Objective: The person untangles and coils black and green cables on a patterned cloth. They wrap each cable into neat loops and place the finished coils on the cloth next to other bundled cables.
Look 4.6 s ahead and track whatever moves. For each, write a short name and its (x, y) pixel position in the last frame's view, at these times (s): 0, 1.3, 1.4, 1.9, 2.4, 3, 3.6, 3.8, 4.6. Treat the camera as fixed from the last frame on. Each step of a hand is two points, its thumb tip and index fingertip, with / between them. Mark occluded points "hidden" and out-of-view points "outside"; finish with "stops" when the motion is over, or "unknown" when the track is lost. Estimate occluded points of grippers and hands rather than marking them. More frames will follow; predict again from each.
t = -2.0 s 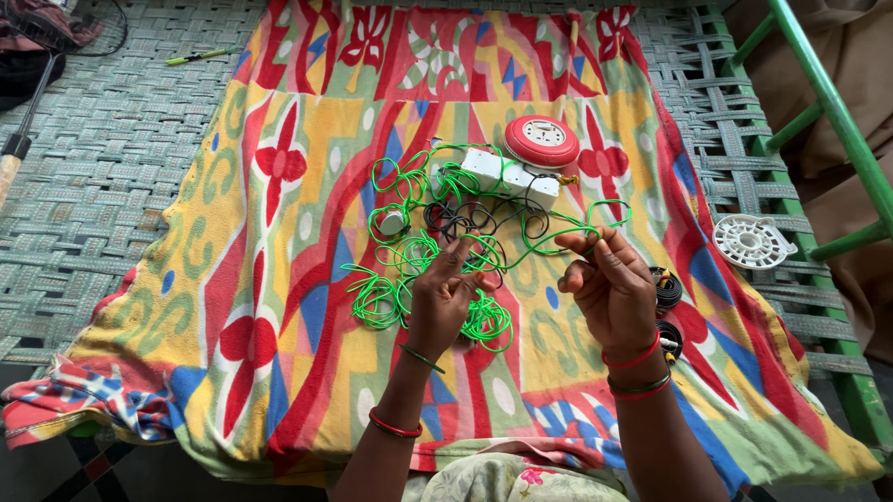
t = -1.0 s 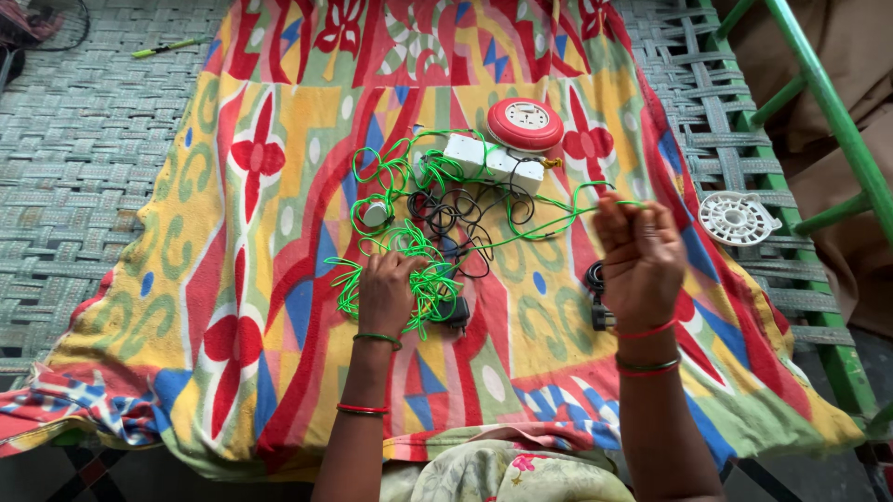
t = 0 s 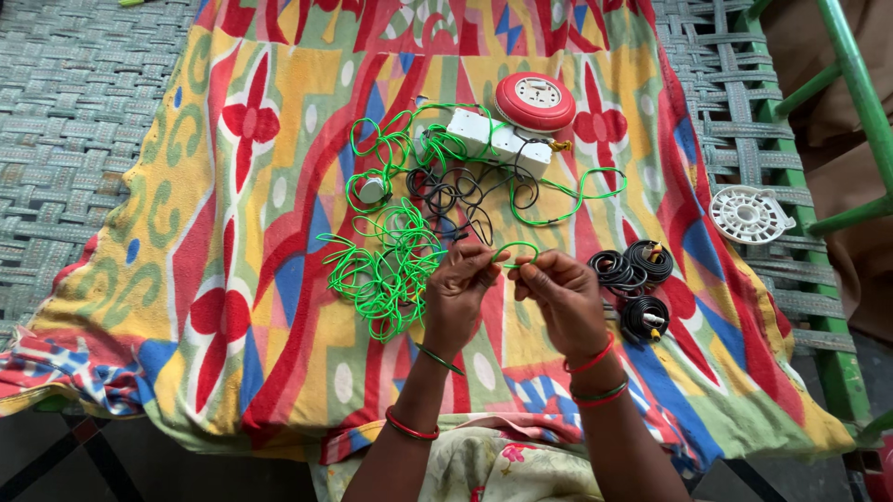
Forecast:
left hand: (499, 266)/(503, 249) (490, 270)/(491, 260) (492, 269)/(495, 257) (478, 266)/(482, 256) (497, 262)/(498, 253) (494, 263)/(496, 246) (474, 248)/(475, 246) (490, 261)/(488, 253) (490, 253)/(499, 241)
right hand: (530, 268)/(523, 263) (524, 263)/(519, 258) (527, 263)/(520, 256) (515, 277)/(503, 268) (525, 269)/(515, 260) (529, 247)/(525, 241) (507, 271)/(498, 254) (506, 265)/(495, 256) (533, 249)/(524, 245)

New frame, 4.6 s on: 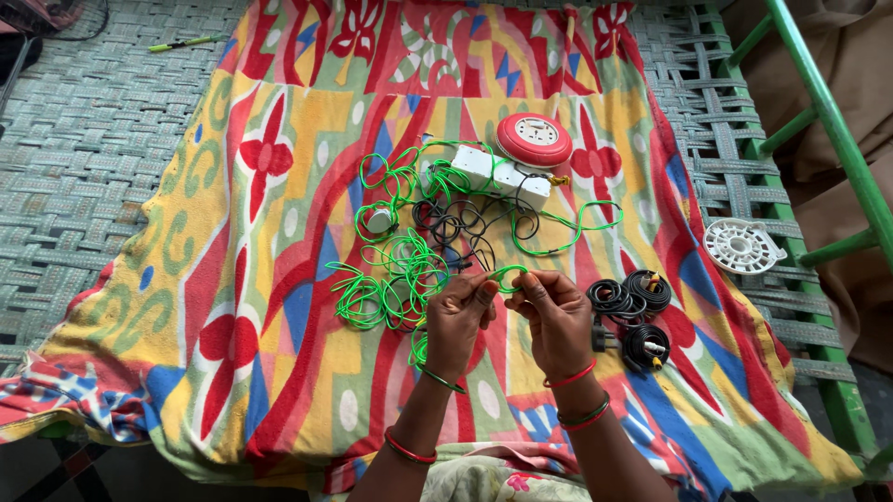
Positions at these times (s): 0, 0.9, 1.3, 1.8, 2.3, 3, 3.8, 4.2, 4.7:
left hand: (493, 284)/(501, 272) (496, 295)/(505, 278) (501, 295)/(504, 279) (493, 282)/(495, 274) (499, 293)/(500, 274) (495, 305)/(507, 289) (489, 293)/(494, 277) (495, 291)/(504, 276) (494, 289)/(490, 275)
right hand: (534, 280)/(526, 277) (521, 295)/(510, 286) (540, 278)/(532, 271) (534, 292)/(526, 285) (535, 292)/(528, 284) (530, 304)/(516, 296) (536, 298)/(522, 291) (537, 292)/(528, 280) (518, 301)/(505, 288)

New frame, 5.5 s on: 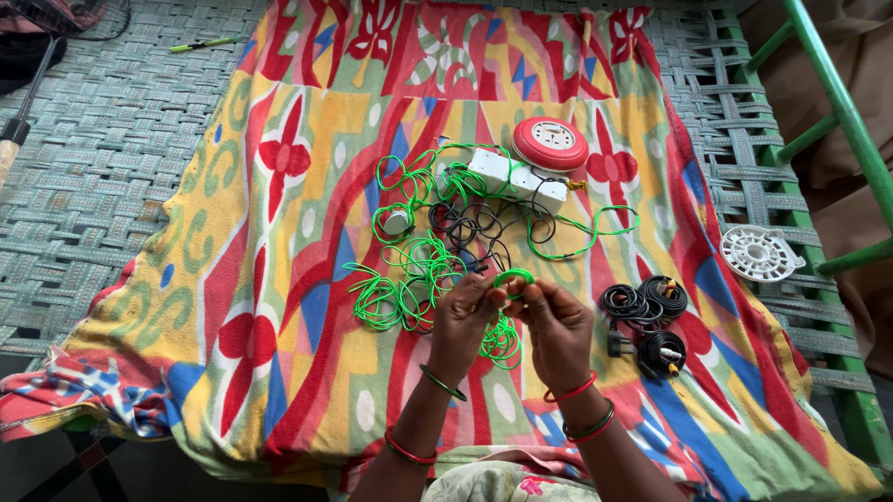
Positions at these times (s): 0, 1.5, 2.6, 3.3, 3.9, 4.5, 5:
left hand: (504, 292)/(511, 282) (513, 297)/(515, 282) (506, 288)/(511, 262) (503, 293)/(506, 279) (515, 290)/(511, 265) (507, 294)/(506, 278) (520, 299)/(514, 273)
right hand: (535, 293)/(527, 280) (542, 292)/(530, 283) (535, 282)/(527, 267) (529, 293)/(523, 273) (548, 274)/(539, 263) (524, 295)/(512, 271) (575, 266)/(570, 252)

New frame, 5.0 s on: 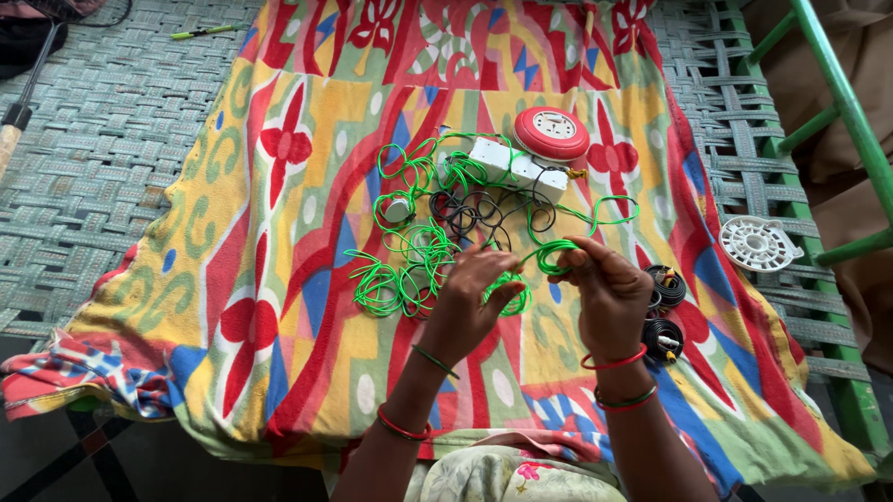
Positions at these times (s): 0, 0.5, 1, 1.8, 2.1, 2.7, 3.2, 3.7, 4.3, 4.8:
green cable: (434, 265) (429, 265) (429, 263) (431, 262) (433, 265) (437, 264) (486, 268) (502, 269) stops
left hand: (522, 286)/(517, 260) (504, 270)/(507, 254) (513, 285)/(514, 264) (508, 276)/(509, 262) (521, 294)/(512, 252) (497, 293)/(494, 265) (482, 275)/(472, 258) (490, 285)/(505, 259) (505, 300)/(509, 254) (487, 295)/(510, 245)
right hand: (576, 255)/(571, 241) (546, 275)/(531, 257) (546, 276)/(537, 259) (540, 279)/(533, 254) (561, 263)/(556, 249) (585, 258)/(583, 244) (575, 265)/(577, 247) (562, 266)/(560, 250) (554, 274)/(553, 255) (550, 291)/(541, 270)

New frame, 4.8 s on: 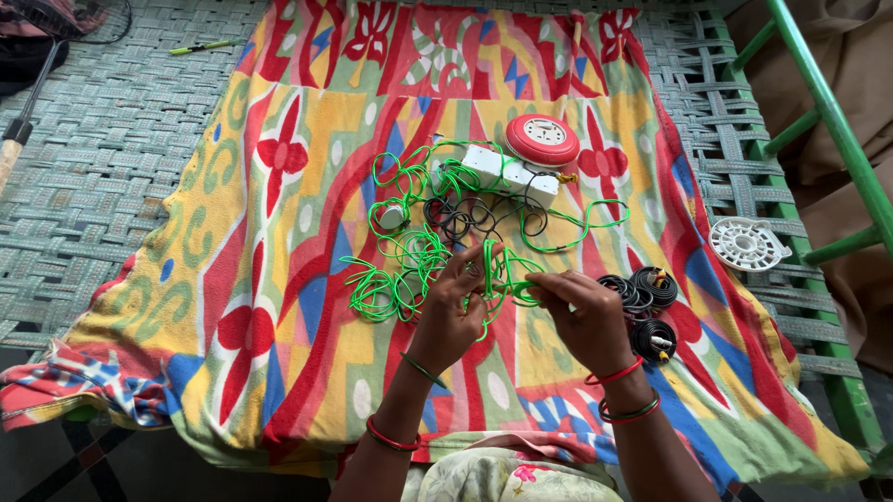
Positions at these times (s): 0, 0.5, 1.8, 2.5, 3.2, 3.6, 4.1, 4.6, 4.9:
green cable: (494, 276) (494, 281) (503, 284) (470, 272) (442, 267) (515, 283) (520, 280) (448, 281) (446, 281)
left hand: (480, 299)/(501, 249) (505, 285)/(505, 271) (491, 291)/(498, 266) (463, 262)/(456, 243) (502, 284)/(504, 266) (510, 298)/(510, 268) (512, 287)/(511, 271) (515, 297)/(513, 288) (515, 305)/(516, 290)
right hand: (541, 294)/(533, 274) (531, 295)/(524, 280) (529, 284)/(531, 268) (558, 276)/(555, 261) (519, 289)/(517, 266) (552, 278)/(549, 259) (542, 280)/(542, 262) (529, 303)/(523, 275) (533, 314)/(522, 293)

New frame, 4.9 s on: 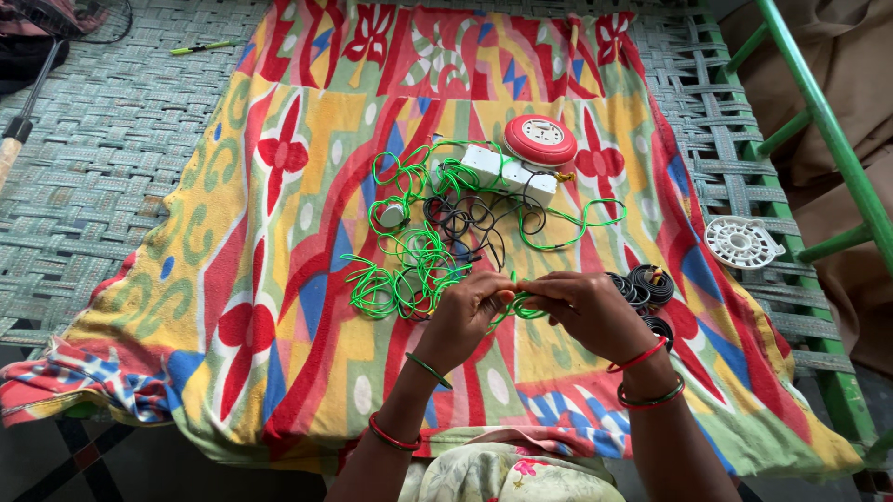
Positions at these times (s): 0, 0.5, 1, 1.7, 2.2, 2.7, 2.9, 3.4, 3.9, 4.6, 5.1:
green cable: (444, 276) (490, 278) (495, 277) (470, 301) (451, 278) (474, 284) (486, 280) (507, 272) (508, 266) (494, 275) (508, 270)
left hand: (511, 298)/(512, 284) (493, 311)/(491, 270) (479, 298)/(488, 280) (475, 283)/(451, 270) (502, 306)/(510, 270) (472, 275)/(476, 258) (489, 276)/(489, 257) (503, 291)/(505, 270) (507, 278)/(504, 265) (510, 296)/(505, 266) (505, 280)/(501, 266)
right hand: (528, 307)/(518, 287) (574, 257)/(566, 250) (560, 262)/(554, 250) (533, 323)/(515, 308) (521, 298)/(507, 284) (527, 283)/(534, 271) (529, 286)/(533, 251) (547, 281)/(540, 266) (535, 279)/(521, 268) (553, 271)/(547, 255) (532, 277)/(522, 255)

